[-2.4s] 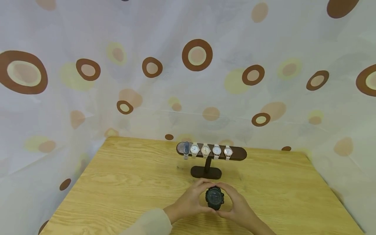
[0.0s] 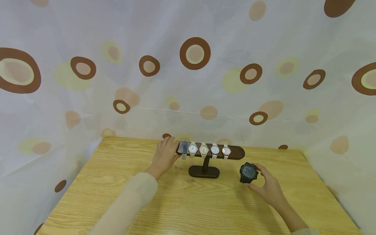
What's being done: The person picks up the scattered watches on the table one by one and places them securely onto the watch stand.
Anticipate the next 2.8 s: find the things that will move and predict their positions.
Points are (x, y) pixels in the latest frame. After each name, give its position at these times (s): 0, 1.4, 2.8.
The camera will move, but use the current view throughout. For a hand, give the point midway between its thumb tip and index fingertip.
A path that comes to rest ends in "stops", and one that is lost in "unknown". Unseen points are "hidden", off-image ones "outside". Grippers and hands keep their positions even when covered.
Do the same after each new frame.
black sports watch: (248, 172) (239, 153) (238, 153)
right hand: (251, 172) (242, 152) (241, 151)

